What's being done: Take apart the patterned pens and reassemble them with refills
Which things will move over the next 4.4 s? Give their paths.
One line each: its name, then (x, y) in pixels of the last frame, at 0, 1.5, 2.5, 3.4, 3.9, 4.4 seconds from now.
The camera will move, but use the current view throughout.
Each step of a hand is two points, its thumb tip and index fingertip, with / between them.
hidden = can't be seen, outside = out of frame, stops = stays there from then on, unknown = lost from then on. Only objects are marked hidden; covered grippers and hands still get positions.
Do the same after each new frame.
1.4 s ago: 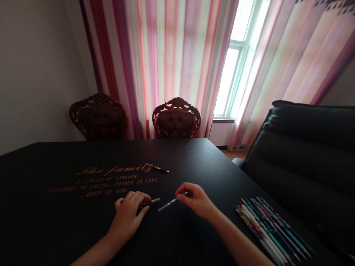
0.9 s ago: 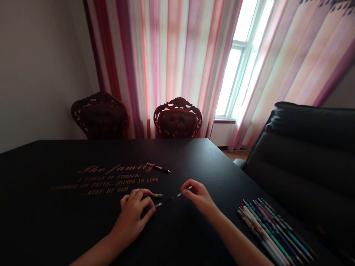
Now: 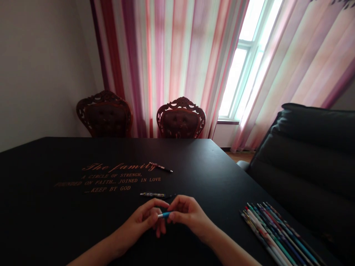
left hand: (160, 214)/(169, 209) (159, 214)/(168, 215) (162, 216)/(168, 218) (162, 217)/(166, 219) (163, 217)/(165, 220) (159, 207)/(164, 213)
right hand: (169, 219)/(170, 212) (166, 220)/(169, 226) (166, 223)/(169, 227) (164, 223)/(169, 230) (163, 223)/(164, 231) (166, 213)/(167, 227)

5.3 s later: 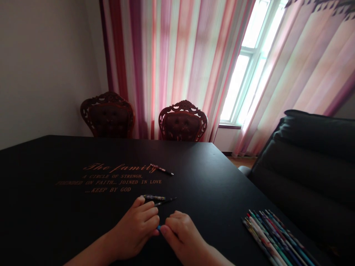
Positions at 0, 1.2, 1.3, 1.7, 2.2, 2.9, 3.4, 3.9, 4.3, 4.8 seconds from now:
blue rubber pen grip: (159, 228) (149, 206) (150, 201) (156, 209) (156, 209) (154, 201) stops
white pen tip section: hidden (173, 204) (180, 194) (174, 205) (174, 205) (172, 200) (177, 195) (187, 198) (197, 192) (200, 198)
left hand: (158, 230)/(153, 235) (149, 204)/(143, 220) (151, 204)/(147, 212) (152, 204)/(156, 198) (143, 190)/(143, 200) (152, 201)/(153, 201) stops
right hand: (162, 226)/(171, 242) (178, 206)/(181, 211) (184, 198)/(184, 203) (183, 199)/(179, 195) (190, 192)/(187, 191) (180, 202)/(179, 204) (187, 194)/(185, 194) (192, 199)/(188, 199) (197, 191)/(194, 190) (199, 193)/(197, 192)

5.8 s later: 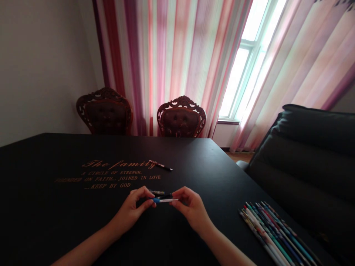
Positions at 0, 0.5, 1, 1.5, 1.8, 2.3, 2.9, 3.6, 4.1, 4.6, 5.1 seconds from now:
blue rubber pen grip: (156, 200) (159, 204) (160, 200) (161, 210) (161, 213) (160, 210) (161, 212) (162, 215) (160, 215) (160, 216) (162, 207)
white pen tip section: (168, 200) (166, 203) (170, 198) (171, 206) (170, 209) (168, 210) (167, 211) hidden hidden hidden (155, 208)
left hand: (154, 200)/(154, 200) (159, 205)/(156, 207) (157, 201)/(156, 201) (159, 213)/(154, 213) (159, 218)/(153, 216) (159, 213)/(155, 213) (159, 214)/(156, 216) (158, 218)/(156, 219) (157, 219)/(155, 219) (156, 219)/(155, 219) (160, 208)/(158, 208)
right hand: (171, 202)/(173, 199) (169, 204)/(173, 204) (176, 198)/(177, 197) (175, 204)/(177, 204) (175, 207)/(177, 206) (171, 210)/(174, 209) (167, 212)/(171, 212) (165, 216)/(168, 216) (164, 217)/(165, 217) (159, 217)/(162, 218) (164, 208)/(167, 207)

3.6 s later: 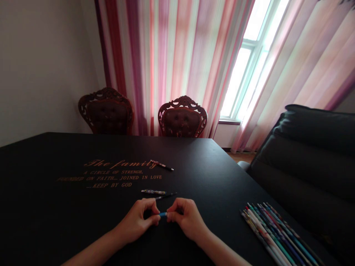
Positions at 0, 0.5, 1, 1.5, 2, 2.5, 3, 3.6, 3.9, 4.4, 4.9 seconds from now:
patterned pen barrel: (153, 192) (153, 192) (153, 192) (153, 192) (153, 192) (153, 192) (153, 192) (154, 189) (157, 188) (159, 181) (169, 177)
thin ink refill: (165, 196) (165, 196) (165, 196) (165, 196) (165, 196) (166, 194) (168, 201) (174, 189) (174, 190) (173, 190) hidden
blue rubber pen grip: (163, 215) (162, 215) (161, 215) (164, 207) (187, 188) (186, 189) (174, 200) (187, 188) (186, 189) (185, 191) (180, 193)
white pen tip section: hidden hidden hidden (156, 208) (183, 189) (181, 191) (180, 199) (191, 188) (191, 189) (189, 190) (185, 192)
left hand: (159, 218)/(157, 219) (158, 218)/(156, 219) (158, 219)/(156, 219) (161, 208)/(160, 208) (152, 199)/(152, 201) (152, 197)/(151, 200) (157, 203)/(157, 202) (148, 192)/(150, 191) (149, 194)/(151, 192) (151, 195)/(155, 192) (161, 196)/(163, 194)
right hand: (166, 216)/(170, 216) (165, 217)/(167, 217) (160, 217)/(163, 218) (166, 208)/(169, 207) (189, 188)/(189, 186) (188, 190)/(188, 188) (177, 200)/(177, 198) (189, 190)/(189, 189) (189, 191)/(188, 189) (188, 192)/(186, 190) (185, 191)/(185, 196)

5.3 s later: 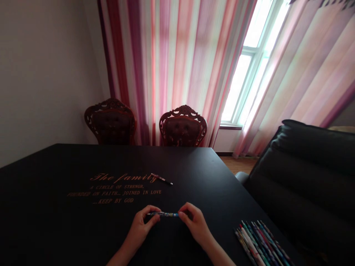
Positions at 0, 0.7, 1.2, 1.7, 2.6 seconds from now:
left hand: (161, 214)/(161, 213) (160, 214)/(160, 212) (160, 215)/(161, 213) (157, 213)/(160, 210) (141, 200)/(160, 202)
right hand: (180, 210)/(180, 214) (178, 214)/(179, 217) (180, 213)/(180, 217) (178, 212)/(179, 227) (177, 218)/(177, 218)

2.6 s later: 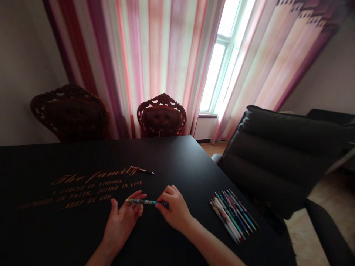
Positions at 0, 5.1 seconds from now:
patterned pen barrel: (138, 201) (207, 208)
blue rubber pen grip: (155, 202) (224, 228)

